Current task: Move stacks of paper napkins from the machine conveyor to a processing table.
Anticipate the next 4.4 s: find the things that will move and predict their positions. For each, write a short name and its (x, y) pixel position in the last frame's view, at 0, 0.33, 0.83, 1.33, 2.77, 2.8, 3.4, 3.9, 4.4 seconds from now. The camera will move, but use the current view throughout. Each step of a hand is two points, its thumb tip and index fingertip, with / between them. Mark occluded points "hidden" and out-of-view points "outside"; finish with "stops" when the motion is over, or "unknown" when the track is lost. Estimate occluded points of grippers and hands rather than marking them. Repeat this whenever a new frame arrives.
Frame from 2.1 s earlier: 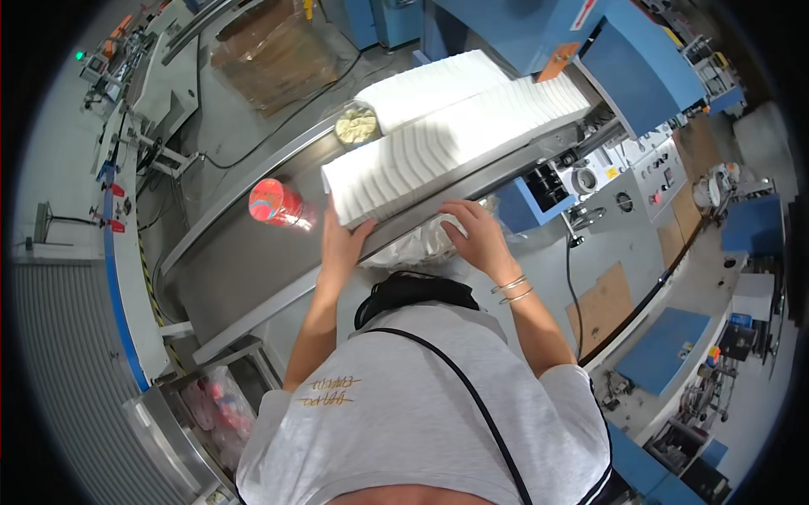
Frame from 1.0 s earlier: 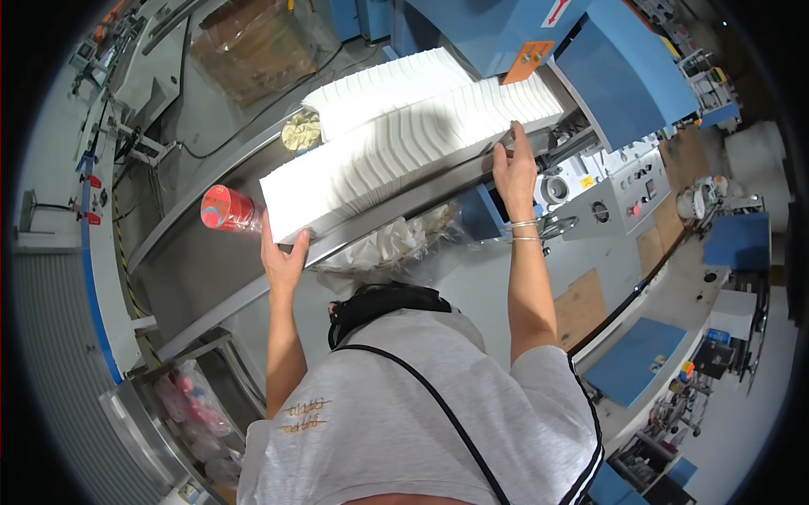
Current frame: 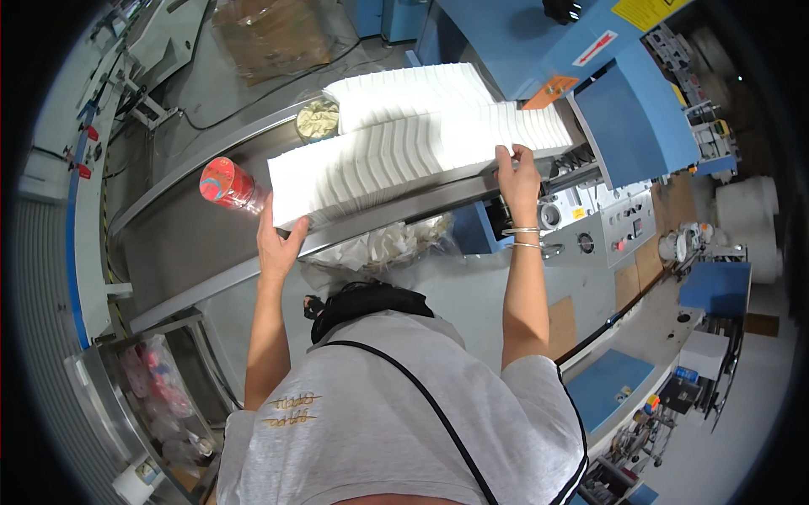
long stack of white napkins: (394, 157) (387, 160) (383, 159) (279, 208) (254, 209) (255, 209) (234, 221) (219, 233) (206, 242)
red-lidded can: (231, 186) (231, 186) (231, 186) (231, 186) (408, 132) (415, 140) (454, 150) stops
left hand: (302, 218)/(273, 191) (287, 190)/(291, 189) (307, 187)/(293, 170) (214, 249)/(213, 231) (176, 266)/(167, 250) (175, 265)/(166, 250) (175, 265)/(171, 250) (152, 256)/(163, 253) (163, 265)/(170, 245)
right hand: (503, 150)/(511, 152) (488, 139)/(511, 146) (468, 155)/(490, 140) (346, 204)/(372, 171) (384, 141)/(431, 110) (396, 144)/(440, 118) (303, 165)/(330, 154) (292, 164)/(307, 174) (247, 219)/(262, 194)

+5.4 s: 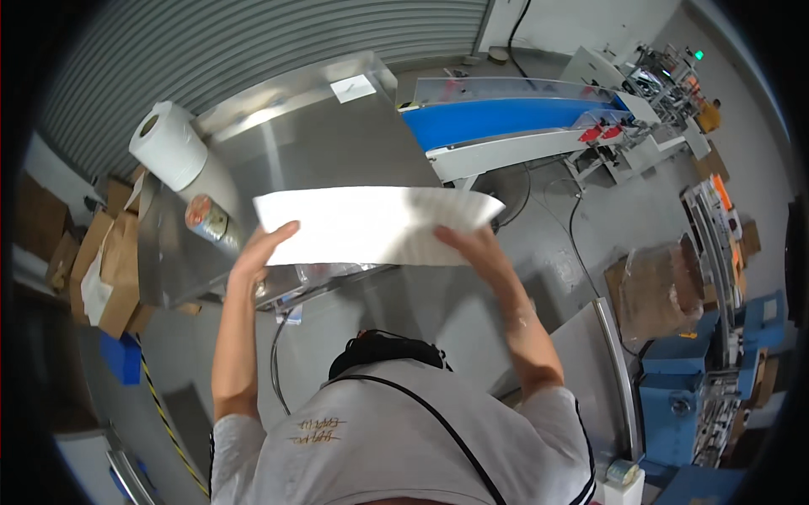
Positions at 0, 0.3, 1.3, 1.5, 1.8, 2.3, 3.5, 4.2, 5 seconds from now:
long stack of white napkins: (373, 225) (317, 183) (334, 179) (322, 178) (306, 174) (313, 171) (310, 160) (306, 161) (301, 163)
small white napkin bundle: hidden hidden hidden hidden hidden hidden hidden (423, 101) (518, 47)
left hand: (298, 225)/(294, 214) (256, 197)/(268, 207) (412, 185)/(422, 184) (416, 189)/(422, 184) (397, 179)/(399, 173) (401, 167)/(386, 142) (383, 171)/(383, 152) (372, 172)/(367, 151) (363, 173)/(359, 153)
right hand: (441, 231)/(443, 206) (361, 145)/(365, 153) (250, 218)/(229, 206) (260, 181)/(234, 169) (383, 125)/(366, 116) (401, 159)/(385, 138) (415, 152)/(405, 135) (423, 139)/(425, 140) (434, 124)/(431, 130)

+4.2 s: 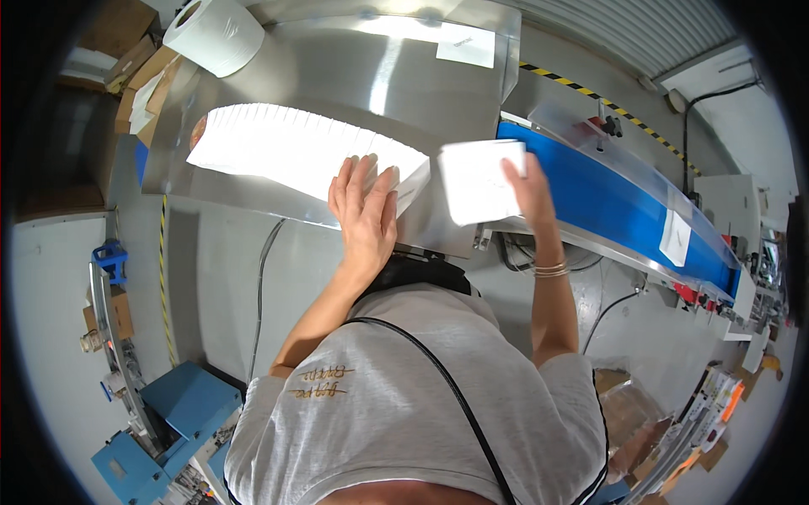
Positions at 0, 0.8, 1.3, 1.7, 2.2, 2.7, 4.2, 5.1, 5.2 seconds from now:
long stack of white napkins: (307, 151) (303, 149) (295, 145) (291, 144) (286, 141) (285, 142) (275, 140) stops
small white napkin bundle: (480, 182) (689, 250) (689, 250) (689, 250) (689, 250) (689, 250) hidden hidden hidden
small white napkin bundle: hidden (489, 172) (689, 249) (689, 249) (689, 249) (689, 249) hidden hidden hidden
small white napkin bundle: hidden hidden (415, 173) (527, 166) (613, 198) (613, 198) (613, 198) hidden hidden
small white napkin bundle: hidden hidden hidden hidden (371, 162) (547, 170) (679, 225) stops
small white napkin bundle: hidden hidden hidden hidden hidden hidden (523, 160) (640, 217) (640, 217)
left hand: (389, 196)/(392, 171) (378, 191)/(382, 166) (384, 197)/(394, 177) (369, 185)/(375, 163) (373, 187)/(370, 156) (358, 183)/(365, 163) (334, 169)/(338, 147) (325, 162)/(331, 141) (326, 162)/(332, 142)
right hand: (504, 164)/(509, 162) (522, 165)/(518, 164) (426, 191)/(417, 152) (549, 161)/(560, 165) (418, 184)/(414, 155) (507, 161)/(527, 134) (538, 155)/(554, 158) (541, 156)/(562, 154) (536, 153)/(561, 144)

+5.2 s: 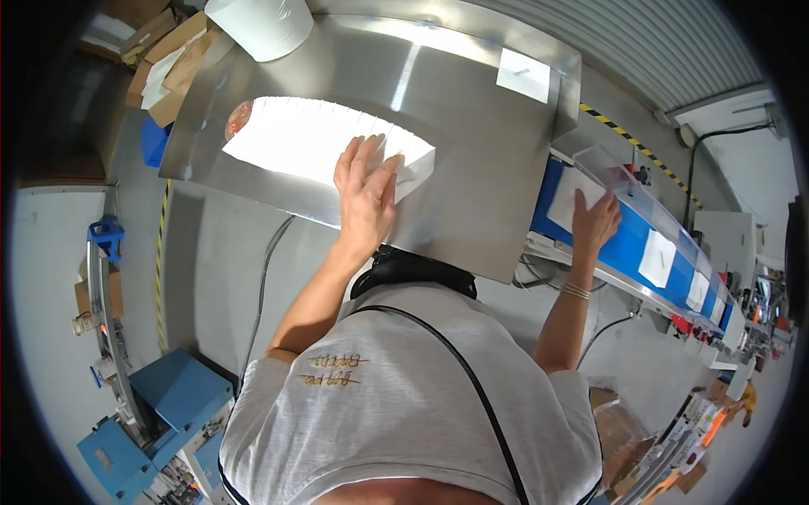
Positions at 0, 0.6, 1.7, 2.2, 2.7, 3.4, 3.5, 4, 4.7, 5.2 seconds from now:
long stack of white napkins: (329, 143) (323, 143) (319, 138) (310, 137) (311, 137) (306, 137) (306, 135) (303, 132) (300, 134) (294, 132)
small white napkin bundle: (575, 201) (709, 294) (709, 294) (709, 294) hidden hidden hidden hidden hidden hidden
small white napkin bundle: hidden (491, 187) (694, 280) (694, 280) (694, 280) (694, 280) hidden hidden hidden hidden
small white napkin bundle: hidden hidden (571, 194) (701, 269) (701, 269) (701, 269) (701, 269) (701, 269) hidden hidden
small white napkin bundle: hidden hidden hidden (409, 163) (578, 202) (661, 253) (661, 253) (661, 253) (661, 253) hidden
small white napkin bundle: hidden hidden hidden hidden hidden (520, 178) (556, 191) (670, 239) stops
small white napkin bundle: hidden hidden hidden hidden hidden hidden hidden (349, 120) (660, 240) (660, 240)
left hand: (387, 178)/(398, 159) (376, 172)/(383, 149) (366, 168)/(374, 148) (371, 169)/(369, 138) (358, 165)/(368, 146) (339, 157)/(347, 135) (344, 155)/(352, 134) (356, 161)/(360, 135) (337, 156)/(346, 139) (323, 147)/(322, 124)
right hand: (573, 189)/(596, 184) (509, 174)/(512, 174) (579, 190)/(597, 189) (425, 167)/(425, 150) (569, 183)/(607, 186) (542, 175)/(547, 177) (572, 186)/(589, 189) (394, 161)/(391, 127) (513, 170)/(532, 149) (444, 156)/(447, 144)

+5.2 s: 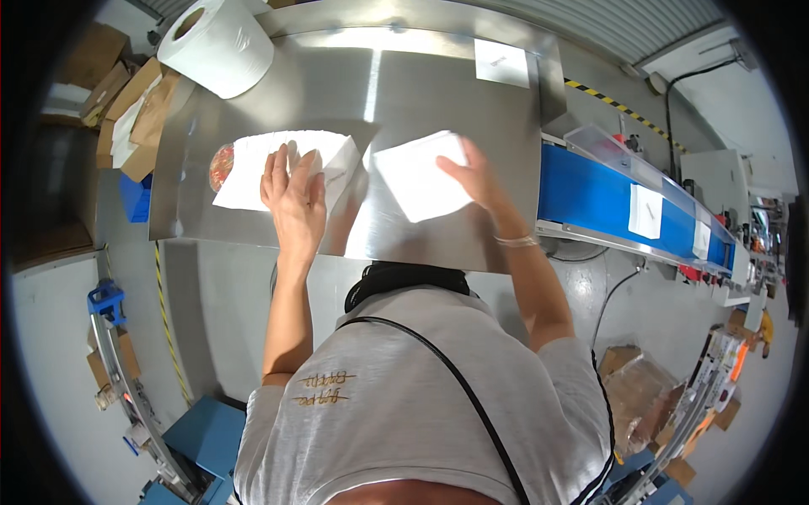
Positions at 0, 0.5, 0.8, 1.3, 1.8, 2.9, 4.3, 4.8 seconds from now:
long stack of white napkins: (284, 169) (286, 166) (278, 168) (281, 168) (271, 169) (266, 168) (267, 153) (274, 161)
small white napkin bundle: (421, 174) (662, 242) (662, 242) (662, 242) (662, 242) (662, 242) hidden hidden
small white napkin bundle: hidden hidden (343, 167) (550, 175) (601, 197) (601, 197) (601, 197) hidden
small white napkin bundle: hidden hidden hidden hidden (301, 178) (694, 236) stops
small white napkin bundle: hidden hidden hidden hidden hidden hidden (265, 184) (565, 175)
left hand: (318, 179)/(312, 155) (318, 183)/(329, 161) (328, 188)/(329, 161) (307, 179)/(307, 156) (315, 185)/(318, 162) (297, 185)/(303, 167) (276, 175)/(258, 155) (270, 182)/(268, 164)
right hand: (441, 163)/(441, 149) (508, 158)/(526, 132) (365, 177)/(352, 143) (564, 164)/(576, 167) (365, 170)/(356, 136) (417, 157)/(416, 121) (335, 173)/(332, 154) (572, 165)/(600, 163)

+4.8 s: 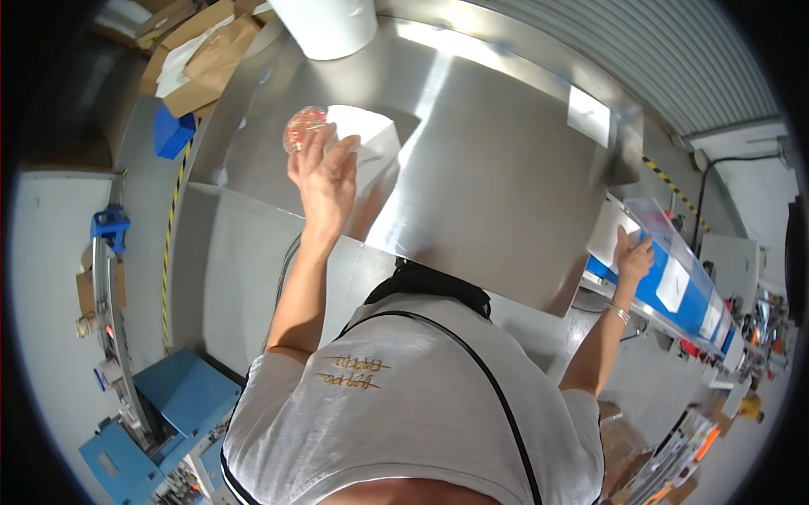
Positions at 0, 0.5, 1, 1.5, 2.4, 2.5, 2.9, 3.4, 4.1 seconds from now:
long stack of white napkins: (360, 141) (346, 129) (437, 173) (539, 238) (530, 232) (532, 235) (556, 235) (575, 255) hidden
small white napkin bundle: (613, 234) (731, 357) (731, 357) (731, 357) (731, 357) (731, 357) (731, 357) (731, 357) hidden
small white napkin bundle: hidden (380, 154) (577, 241) (660, 266) (724, 351) (724, 351) (724, 351) (724, 351) hidden
small white napkin bundle: hidden hidden hidden hidden (663, 322) (654, 294) (703, 326) (703, 326) hidden
left hand: (349, 162)/(354, 142) (363, 164)/(347, 133) (415, 185)/(415, 157) (516, 253)/(529, 235) (510, 240)/(514, 216) (511, 238)/(515, 213) (531, 241)/(543, 229) (547, 251)/(550, 230) (514, 264)/(514, 250)
right hand: (621, 226)/(644, 230) (394, 160)/(384, 127) (559, 207)/(559, 211) (653, 249)/(675, 254) (589, 239)/(589, 232) (621, 243)/(619, 244) (632, 259)/(658, 243) (594, 248)/(590, 240) (644, 248)/(659, 245)

